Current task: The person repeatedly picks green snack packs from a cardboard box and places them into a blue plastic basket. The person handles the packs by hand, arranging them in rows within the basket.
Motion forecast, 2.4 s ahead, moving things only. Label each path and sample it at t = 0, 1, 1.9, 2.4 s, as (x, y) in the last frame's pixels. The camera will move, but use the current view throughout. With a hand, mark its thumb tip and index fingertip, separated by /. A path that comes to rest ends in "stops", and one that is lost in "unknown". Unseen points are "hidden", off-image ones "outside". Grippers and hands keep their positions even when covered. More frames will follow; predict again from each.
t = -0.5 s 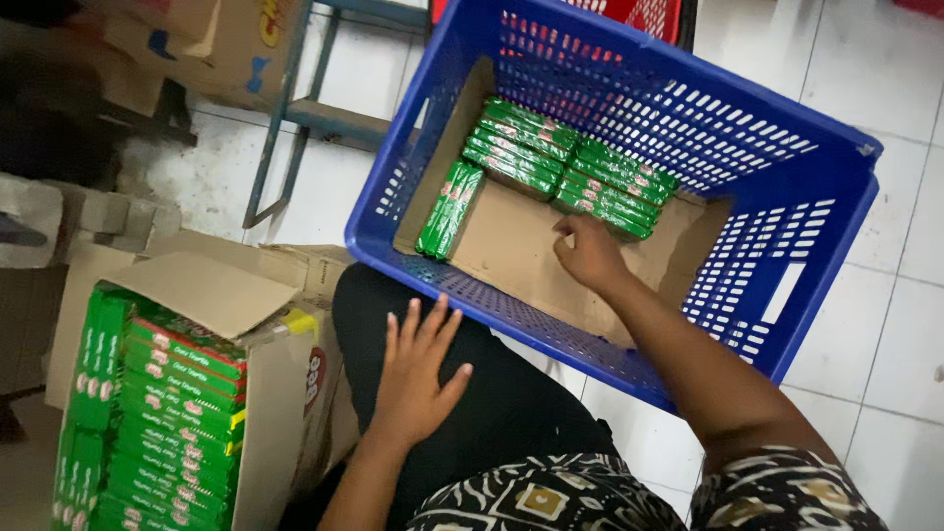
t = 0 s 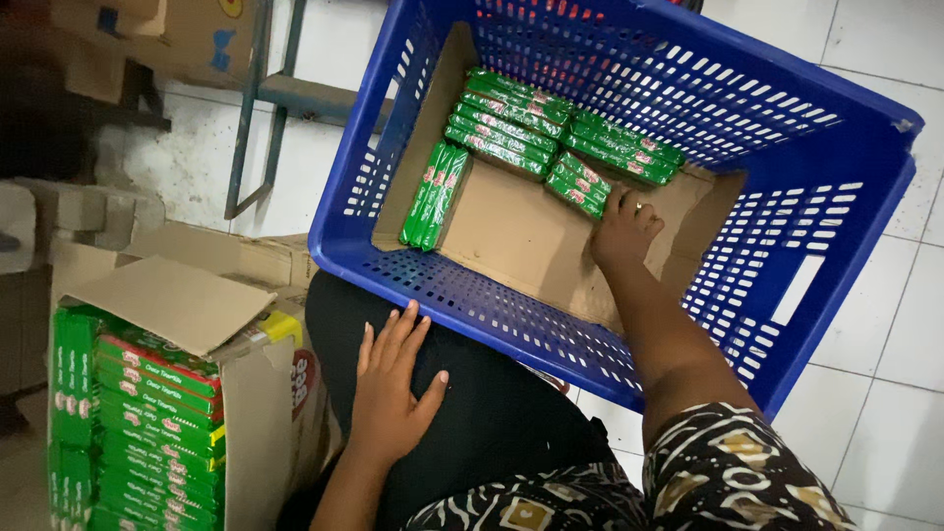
bunch of green Tango snack packs: (590, 192) (425, 250) outside outside
left hand: (444, 380)/(430, 326) outside outside outside
right hand: (602, 230)/(619, 190) (469, 277)/(448, 237) outside outside

